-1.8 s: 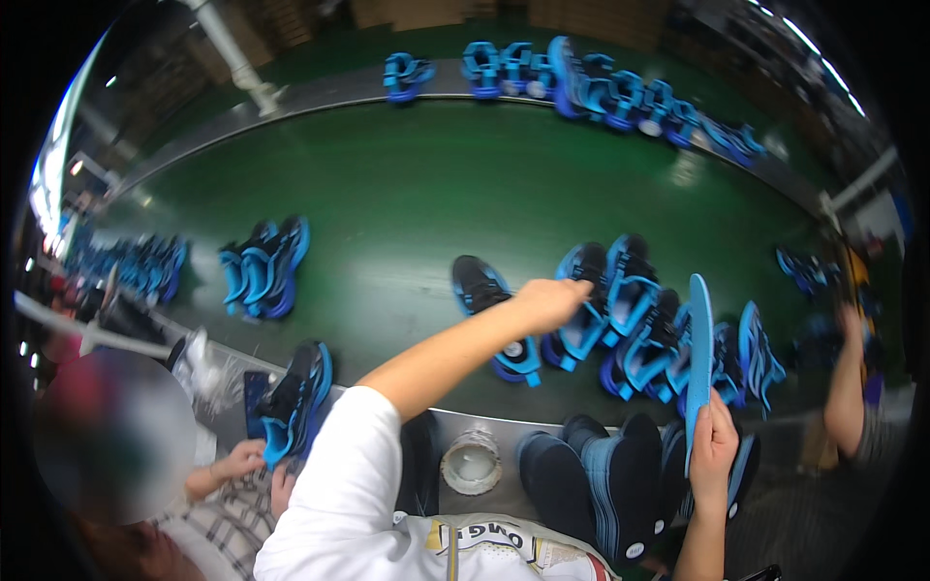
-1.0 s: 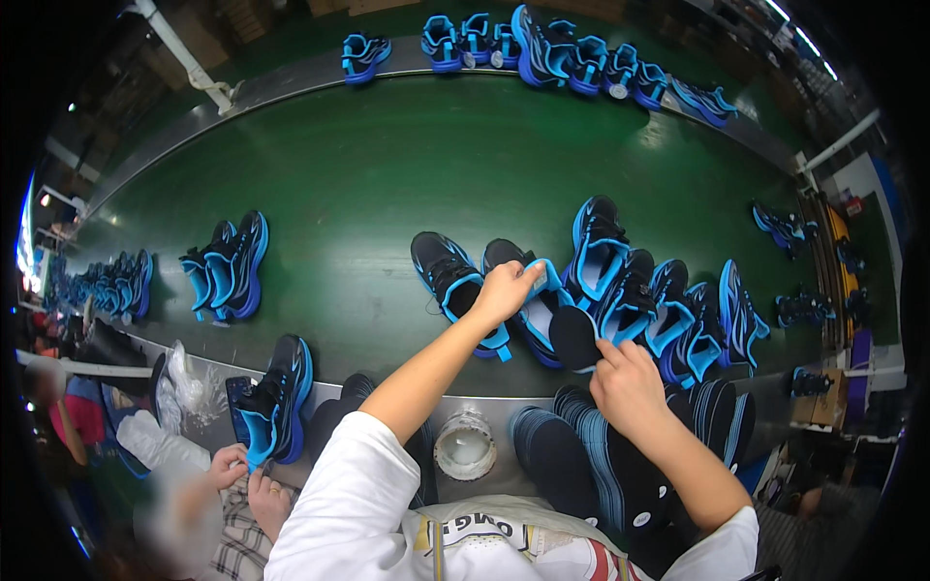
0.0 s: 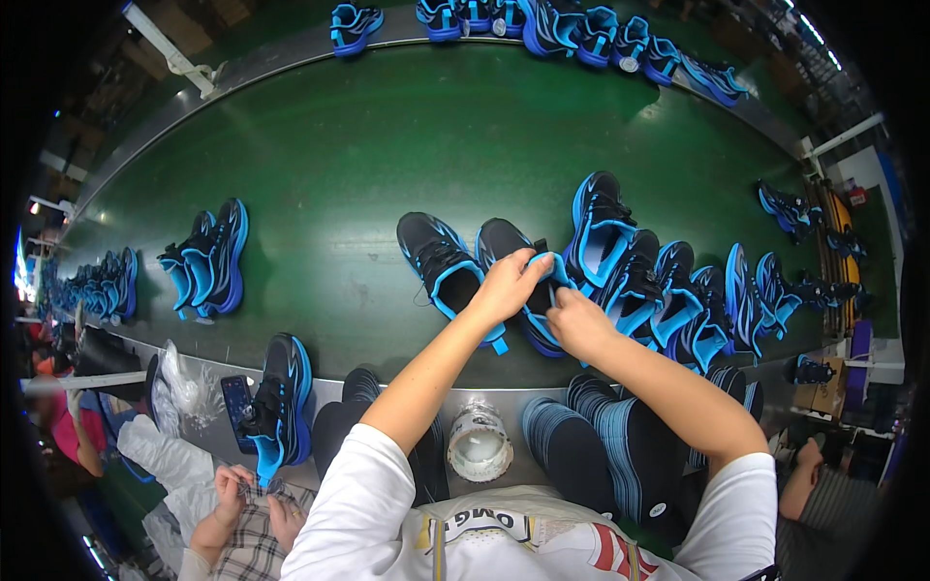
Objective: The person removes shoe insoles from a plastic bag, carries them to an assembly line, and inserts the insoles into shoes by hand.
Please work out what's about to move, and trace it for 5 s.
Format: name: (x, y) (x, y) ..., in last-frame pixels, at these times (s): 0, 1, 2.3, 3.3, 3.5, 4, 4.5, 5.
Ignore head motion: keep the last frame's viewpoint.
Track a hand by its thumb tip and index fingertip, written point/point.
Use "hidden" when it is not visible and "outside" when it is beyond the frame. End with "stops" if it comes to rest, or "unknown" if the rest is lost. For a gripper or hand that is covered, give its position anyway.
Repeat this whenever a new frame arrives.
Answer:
black and blue sneaker: (600, 231) (600, 231) (600, 231) (600, 231) (600, 231) (567, 223) (599, 259) (602, 277)
black and blue sneaker: (632, 285) (632, 285) (632, 285) (632, 285) (612, 283) (657, 246) stops
black and blue sneaker: (706, 317) (706, 317) (704, 313) (731, 274) stops
black and blue insole: (542, 298) (542, 313) (540, 309) (527, 310) stops
black and blue insole: (573, 458) (573, 458) (573, 458) (573, 458) (573, 458) (573, 458) (573, 458) (640, 461)
left hand: (550, 260)/(535, 270) (538, 270)/(541, 256) (515, 261)/(504, 246) (515, 319)/(511, 314) (539, 285)/(526, 297) (573, 264)/(545, 250) (633, 325)/(613, 310) (627, 260)/(624, 227)
right hand: (551, 329)/(553, 325) (538, 315)/(532, 308) (661, 329)/(690, 328) (680, 303)/(686, 296) (591, 359)/(584, 319) (699, 432)/(700, 428) (655, 511)/(665, 486) (632, 509)/(663, 465)

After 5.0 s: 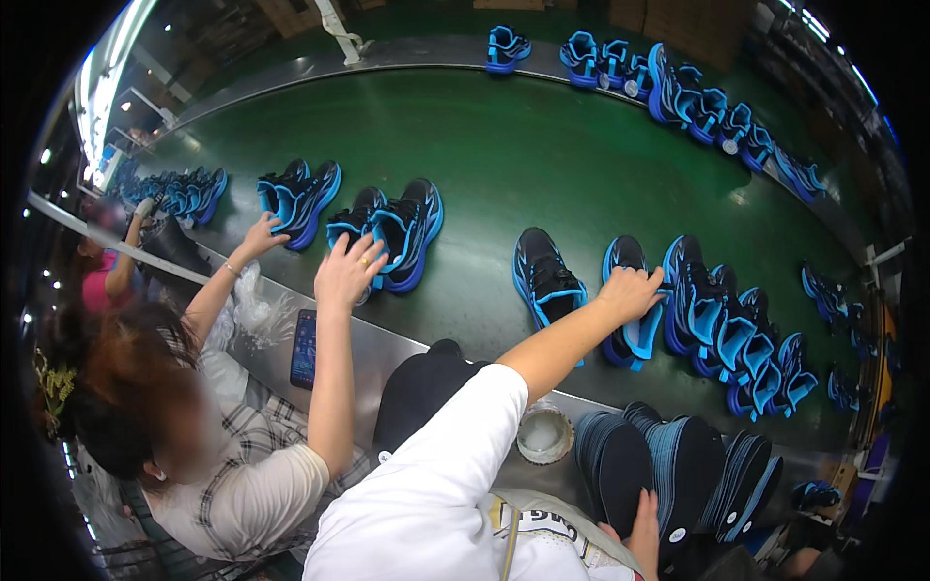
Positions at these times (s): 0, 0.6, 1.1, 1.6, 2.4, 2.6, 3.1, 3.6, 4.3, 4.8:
black and blue sneaker: (632, 301) (633, 306) (644, 317) (641, 321) (635, 319) (639, 319) (639, 312) (640, 314) (638, 317) (637, 321)
black and blue insole: (625, 476) (646, 323) (651, 330) (665, 448) (694, 467) stops
black and blue insole: hidden (710, 467) (710, 467) (710, 467) (749, 431) (687, 389) (648, 334) (642, 335) stops
left hand: (658, 295)/(661, 265) (651, 275)/(639, 293) (660, 294)/(647, 274) (647, 293)/(647, 282) (644, 289)/(631, 270) (648, 284)/(640, 286) (655, 297)/(641, 289) (659, 295)/(645, 299) (650, 297)/(640, 297) (644, 294)/(642, 278)
right hand: (604, 525)/(645, 489) (661, 348)/(660, 347) (659, 344)/(659, 342) (641, 492)/(662, 472) (751, 444)/(752, 433) (687, 373)/(686, 379) (631, 361)/(654, 350) (638, 334)/(641, 331) (634, 351)/(635, 344) (636, 364)/(640, 365)

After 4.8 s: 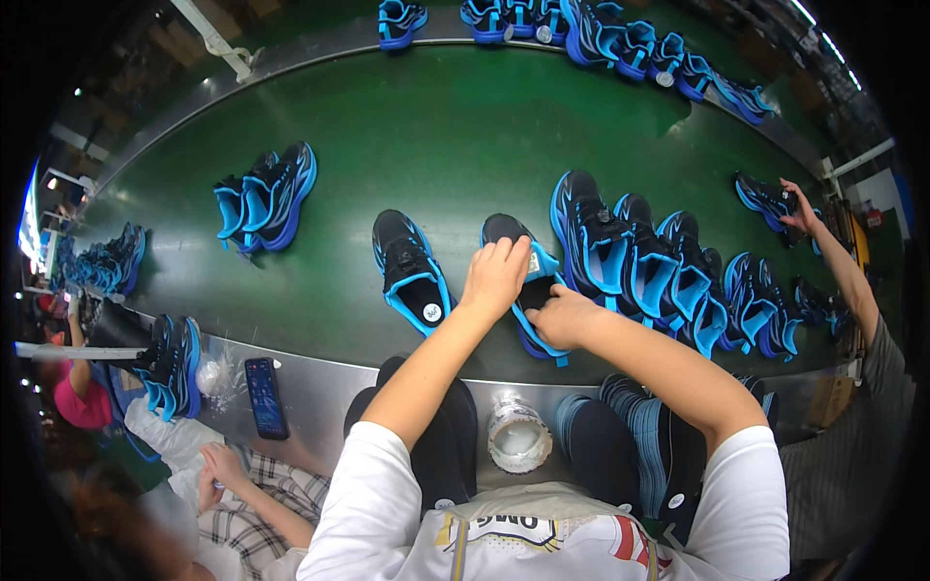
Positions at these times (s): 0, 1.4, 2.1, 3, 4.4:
black and blue sneaker: (526, 285) (547, 297) (527, 284) stops
black and blue sneaker: (587, 235) (587, 235) (589, 239) (608, 284) (598, 278)
black and blue insole: (600, 453) (600, 453) (642, 458) (664, 311) (617, 288)
black and blue insole: (538, 298) (552, 313) (538, 308) stops
left hand: (527, 253)/(520, 236) (526, 219)/(517, 223) (590, 239)/(580, 197) (613, 251)/(590, 259) (613, 253)/(597, 260)
right hand: (540, 332)/(550, 330) (685, 315)/(692, 294) (628, 513)/(654, 493) (666, 346)/(666, 341) (608, 307)/(609, 307)

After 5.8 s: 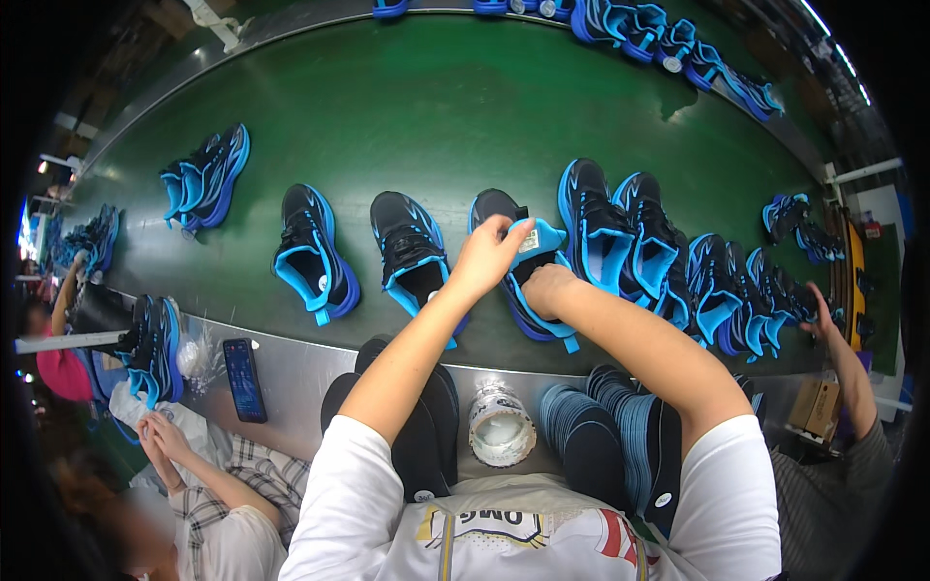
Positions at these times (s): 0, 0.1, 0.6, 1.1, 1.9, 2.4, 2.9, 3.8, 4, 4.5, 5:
black and blue sneaker: (520, 264) (519, 264) (514, 274) (497, 263) stops
black and blue sneaker: (596, 228) (596, 228) (596, 228) (596, 228) (588, 235) (568, 255) (562, 264) (558, 266) (555, 266) (554, 264) (561, 277)
black and blue insole: (535, 276) (536, 277) (535, 303) (502, 281) (520, 286) stops
black and blue insole: (591, 453) (591, 453) (591, 453) (591, 453) (761, 384) (613, 311) (584, 277) (565, 281) (562, 281) (567, 291) (584, 311)
left hand: (528, 226)/(509, 233) (527, 231)/(512, 218) (521, 280)/(518, 266) (473, 245)/(474, 234) (608, 236)/(599, 204) (593, 232)/(559, 242) (582, 248)/(559, 253) (573, 239)/(567, 243) (576, 238)/(570, 243) (576, 263)/(570, 237) (590, 299)/(589, 286)
right hand: (542, 303)/(542, 300) (544, 317)/(553, 314) (563, 362)/(564, 343) (561, 353)/(560, 326) (745, 426)/(745, 414) (610, 330)/(616, 338) (598, 307)/(594, 300) (569, 301)/(576, 290) (582, 307)/(579, 295) (582, 335)/(592, 327) (619, 376)/(608, 350)

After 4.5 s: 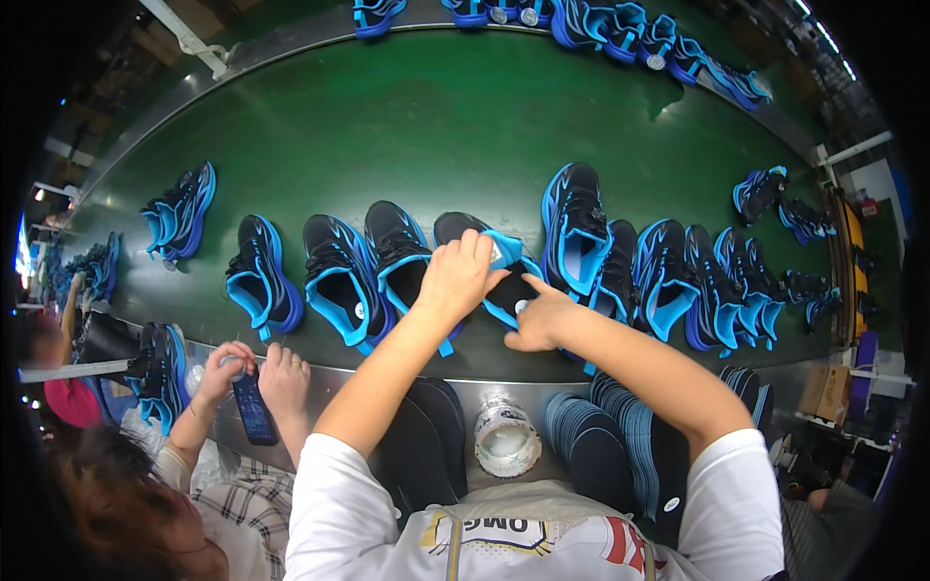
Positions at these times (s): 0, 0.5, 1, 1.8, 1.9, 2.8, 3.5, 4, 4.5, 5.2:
black and blue sneaker: (575, 229) (575, 229) (575, 229) (573, 235) (579, 243) (574, 286) (578, 285) (578, 290) (579, 291) (586, 298)
black and blue sneaker: (612, 279) (612, 279) (600, 290) (631, 275) stops
black and blue insole: (510, 296) (527, 316) (507, 289) (502, 295) stops
black and blue insole: (597, 458) (597, 458) (597, 458) (597, 454) (595, 450) (581, 298) (582, 298) (581, 300) (584, 300) (588, 326)
left hand: (496, 266)/(482, 241) (508, 302)/(500, 288) (483, 230)/(477, 233) (565, 229)/(577, 201) (581, 235)/(579, 210) (583, 254)/(567, 267) (585, 255)/(566, 274) (581, 258)/(563, 275) (585, 277)/(580, 258) (575, 301)/(575, 275)
right hand: (510, 340)/(530, 332) (558, 382)/(544, 354) (607, 352)/(601, 335) (605, 507)/(627, 483) (601, 507)/(627, 486) (588, 316)/(594, 306) (585, 311)/(587, 307) (595, 329)/(595, 323) (590, 332)/(596, 331) (610, 396)/(602, 376)

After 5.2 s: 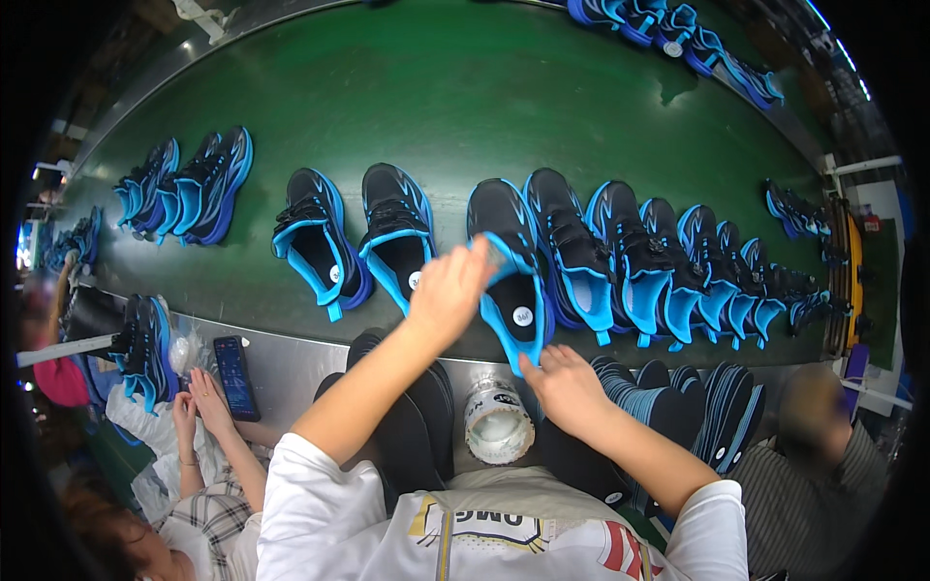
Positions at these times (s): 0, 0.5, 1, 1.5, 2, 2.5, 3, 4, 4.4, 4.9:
black and blue sneaker: (509, 270) (493, 239) (492, 242) (501, 237) stops
black and blue sneaker: (570, 251) (570, 251) (570, 251) (565, 252) (564, 276) (556, 276) (553, 275) (556, 275) (554, 279) (557, 283)
black and blue insole: (516, 302) (494, 259) (493, 265) stops
black and blue insole: (615, 437) (615, 437) (672, 432) (684, 348) (641, 329) (572, 293) (555, 290) hidden hidden (560, 309)
left hand: (492, 272)/(487, 242) (480, 213)/(475, 186) (480, 215)/(477, 215) (583, 279)/(585, 238) (584, 225)/(553, 237) (589, 248)/(565, 244) (573, 239)/(557, 251) (587, 261)/(574, 244) (577, 260)/(565, 243) (571, 251)/(565, 229)
right hand: (535, 381)/(527, 358) (537, 351)/(535, 334) (654, 493)/(698, 446) (701, 370)/(697, 368) (640, 323)/(642, 333) (581, 320)/(594, 309) (566, 307)/(567, 302) (529, 286)/(523, 273) (543, 301)/(532, 290) (565, 360)/(584, 353)

